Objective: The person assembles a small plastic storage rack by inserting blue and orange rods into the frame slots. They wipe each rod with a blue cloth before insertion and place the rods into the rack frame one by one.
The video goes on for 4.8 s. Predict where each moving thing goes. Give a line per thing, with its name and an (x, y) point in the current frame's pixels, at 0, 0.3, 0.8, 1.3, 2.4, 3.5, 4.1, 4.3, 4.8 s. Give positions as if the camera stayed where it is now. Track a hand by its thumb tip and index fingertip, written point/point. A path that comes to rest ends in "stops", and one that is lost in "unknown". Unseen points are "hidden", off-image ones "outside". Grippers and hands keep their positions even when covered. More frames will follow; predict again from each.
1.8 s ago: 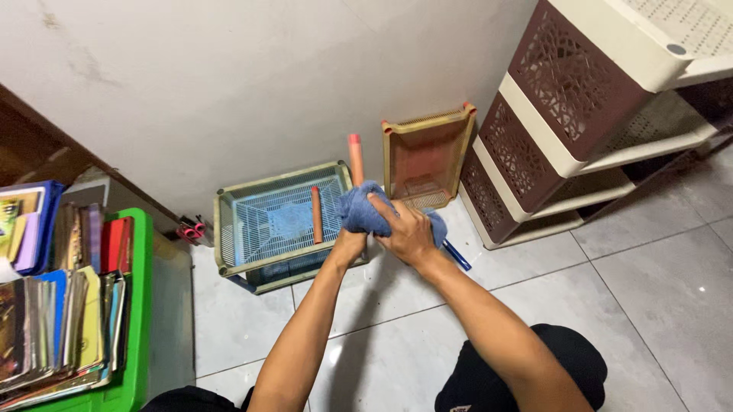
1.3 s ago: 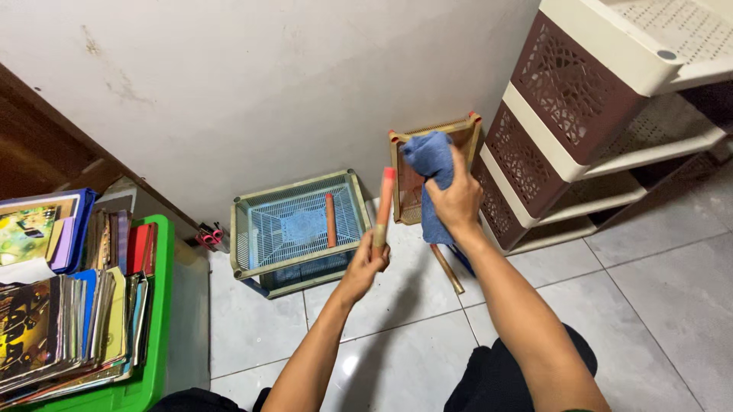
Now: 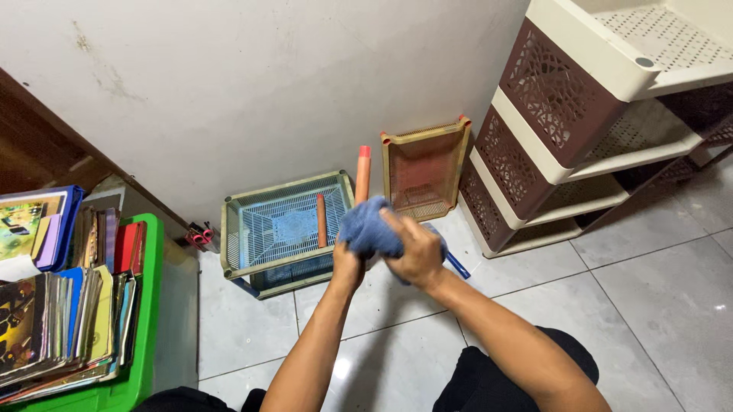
blue cloth: (373, 230) (403, 204) (406, 195) (413, 194) (396, 248) (403, 228) (390, 234) (387, 247) (402, 232)
orange rod with tape band: (361, 192) (382, 225) (378, 218) (381, 217) (340, 194) (344, 194) (352, 201) (339, 203) (348, 211)
left hand: (356, 228)/(361, 218) (367, 236)/(387, 233) (371, 232)/(389, 233) (368, 236)/(391, 244) (334, 197)/(348, 193) (333, 192)/(349, 188) (341, 196)/(362, 187) (324, 194)/(344, 194) (330, 195)/(349, 195)
right hand: (383, 247)/(384, 209) (408, 217)/(423, 177) (407, 215)/(423, 174) (413, 211)/(432, 169) (404, 263)/(385, 222) (400, 230)/(401, 190) (388, 239)/(394, 198) (384, 253)/(381, 211) (397, 233)/(398, 196)

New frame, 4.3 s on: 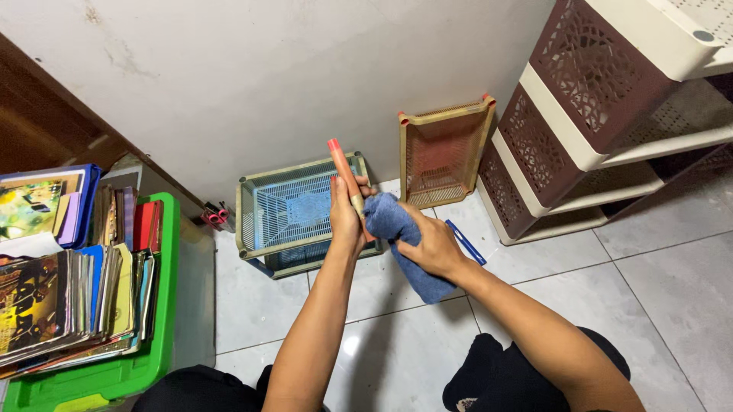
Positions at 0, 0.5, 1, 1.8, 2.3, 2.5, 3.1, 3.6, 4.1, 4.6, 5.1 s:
blue cloth: (402, 236) (418, 221) (406, 225) (418, 244) (418, 234) (424, 233) (477, 249) (476, 268) (454, 271) (442, 266) (442, 244)
orange rod with tape band: (350, 188) (359, 197) (367, 190) (336, 195) (343, 194) (349, 196) (337, 196) stops
orange rod wrapped in tan tape: (449, 262) (449, 262) (449, 262) (449, 262) (449, 262) (449, 262) (449, 262) (449, 262) (407, 257) (406, 255) (397, 233)
blue rod: (465, 243) (465, 243) (465, 243) (465, 243) (465, 243) (465, 243) (465, 243) (455, 241) (413, 260) stops
left hand: (337, 179)/(357, 179) (342, 180)/(363, 180) (354, 186)/(376, 183) (342, 203)/(329, 187) (343, 207)/(346, 194) (343, 202)/(347, 194) (418, 240)/(419, 227) (414, 272)/(410, 267) (412, 270)/(404, 267) (412, 270)/(404, 271) (400, 256)/(394, 250)
right hand: (398, 242)/(397, 199) (413, 222)/(414, 182) (403, 228)/(411, 188) (414, 244)/(412, 211) (413, 227)/(418, 202) (416, 222)/(424, 198) (475, 237)/(491, 224) (473, 256)/(487, 245) (448, 259)/(458, 250) (435, 254)/(440, 242) (439, 232)/(453, 221)

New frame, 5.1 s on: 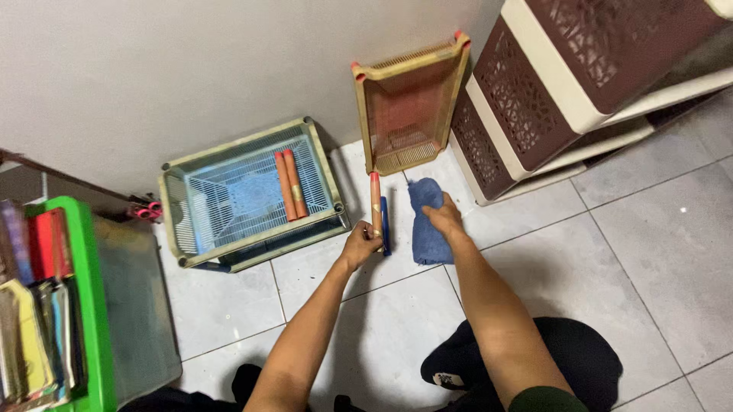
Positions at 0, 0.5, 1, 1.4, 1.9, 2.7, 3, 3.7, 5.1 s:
blue cloth: (427, 222) (403, 190) (315, 255) (397, 147) (313, 216) (420, 146) (315, 233) (431, 150) (398, 155)
orange rod wrapped in tan tape: (377, 208) (338, 192) (299, 175) (329, 199) (267, 169) (308, 193) (288, 178) (332, 206) (325, 212)
left hand: (381, 239)/(374, 232) (333, 213)/(342, 197) (295, 209)/(302, 183) (314, 217)/(327, 196) (271, 189)/(293, 178) (293, 204)/(319, 198) (280, 195)/(292, 192) (321, 222)/(330, 219) (325, 230)/(328, 212)
right hand: (423, 210)/(439, 195) (400, 191)/(412, 140) (334, 274)/(313, 237) (398, 153)/(423, 89) (334, 244)/(323, 189) (415, 154)/(454, 92) (343, 247)/(322, 209) (425, 155)/(462, 97) (402, 186)/(424, 126)

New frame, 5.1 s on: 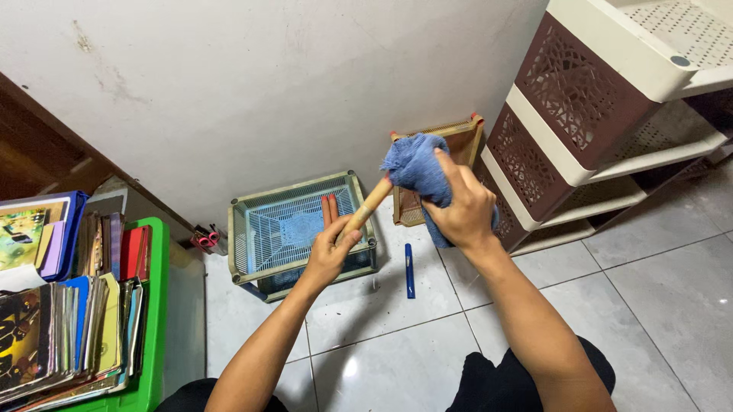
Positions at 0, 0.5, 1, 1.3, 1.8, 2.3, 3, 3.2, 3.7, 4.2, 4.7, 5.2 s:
blue cloth: (419, 172) (435, 179) (426, 187) (411, 199) (375, 205) (374, 210) (407, 236) (408, 234) (413, 238) (456, 271) (435, 278) (432, 285)
orange rod wrapped in tan tape: (366, 209) (379, 207) (328, 191) (316, 199) (309, 202) (308, 202) (331, 210) (333, 208) (337, 211) stops
blue rod: (410, 271) (410, 271) (410, 271) (410, 271) (410, 271) (410, 271) (410, 271) (410, 271) (410, 271) (410, 271) (410, 271) (401, 257)
left hand: (360, 234)/(361, 223) (364, 233)/(369, 221) (326, 203)/(344, 201) (318, 196)/(327, 198) (311, 198)/(324, 198) (316, 199)/(330, 200) (341, 216)/(320, 203) (346, 222)/(322, 188) (337, 227)/(333, 192) (410, 260)/(414, 251) (409, 290)/(417, 280) (407, 278)/(410, 272)
right hand: (422, 197)/(437, 150) (433, 183)/(452, 141) (423, 191)/(436, 149) (407, 204)/(421, 162) (389, 235)/(378, 194) (384, 234)/(381, 190) (408, 247)/(403, 212) (412, 247)/(408, 212) (417, 248)/(413, 215) (449, 256)/(462, 241) (431, 267)/(447, 255) (428, 272)/(445, 259)

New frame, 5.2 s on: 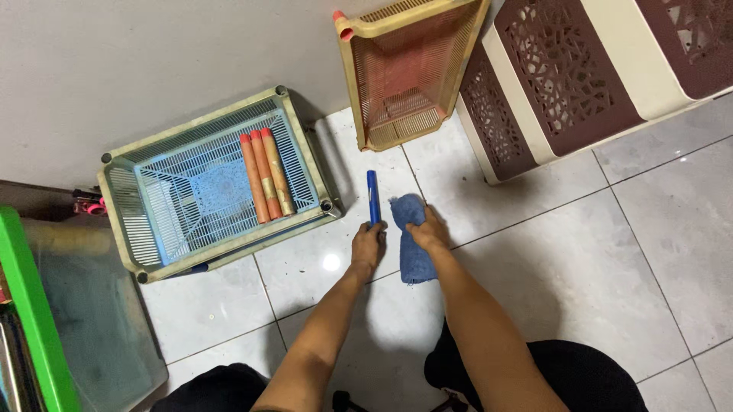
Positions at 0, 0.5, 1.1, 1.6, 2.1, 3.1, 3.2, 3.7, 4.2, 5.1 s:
blue cloth: (412, 238) (409, 203) (345, 192) (321, 197) (465, 142) (498, 122) (512, 115) (268, 275) (387, 176) (266, 293)
blue rod: (373, 200) (385, 156) (306, 53) (319, 94) (308, 109) (359, 129) (353, 121) (276, 82) (333, 147) (284, 91)
left hand: (381, 234)/(385, 225) (385, 205)/(376, 194) (322, 184)/(306, 151) (297, 260)/(287, 211) (278, 248)/(299, 225) (302, 269)/(323, 209) (284, 250)/(305, 193) (233, 190)/(257, 171) (286, 224)/(322, 207) (237, 204)/(253, 171)
right hand: (407, 224)/(428, 203) (406, 189)/(424, 164) (368, 232)/(360, 160) (342, 213)/(347, 149) (448, 155)/(554, 38) (489, 122)/(600, 10) (500, 118)/(610, 8) (307, 293)/(269, 240) (397, 190)/(455, 91) (305, 302)/(261, 270)

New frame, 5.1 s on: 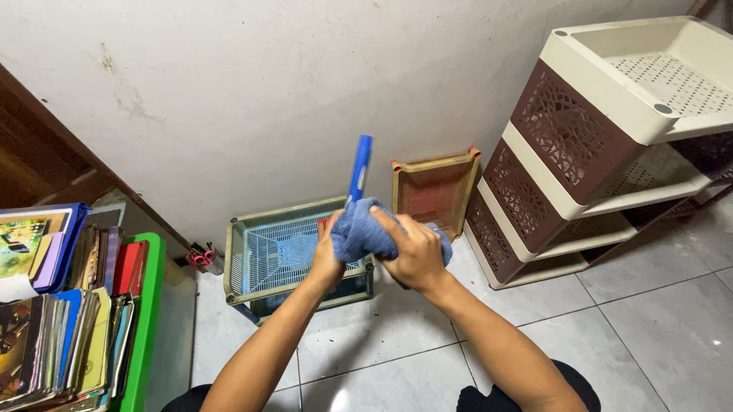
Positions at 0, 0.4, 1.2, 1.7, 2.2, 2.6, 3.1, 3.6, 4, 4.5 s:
blue cloth: (365, 232) (432, 192) (369, 233) (465, 181) (433, 184) (455, 182) (440, 191) (421, 200) (392, 215) (385, 221)
blue rod: (357, 187) (389, 212) (362, 186) (398, 229) (377, 214) (376, 214) (330, 192) (338, 203) (317, 210) (312, 208)
left hand: (338, 221)/(347, 210) (373, 238)/(380, 237) (338, 219)/(348, 203) (384, 256)/(385, 238) (365, 237)/(360, 220) (363, 236)/(358, 216) (338, 213)/(341, 204) (338, 200)/(351, 201) (324, 201)/(336, 203) (330, 206)/(336, 208)
right hand: (375, 252)/(373, 210) (433, 202)/(457, 159) (379, 250)/(374, 211) (464, 187)/(492, 150) (437, 203)/(454, 162) (452, 196)/(479, 158) (445, 213)/(452, 168) (420, 215)/(441, 169) (397, 241)/(398, 199) (393, 245)/(391, 201)

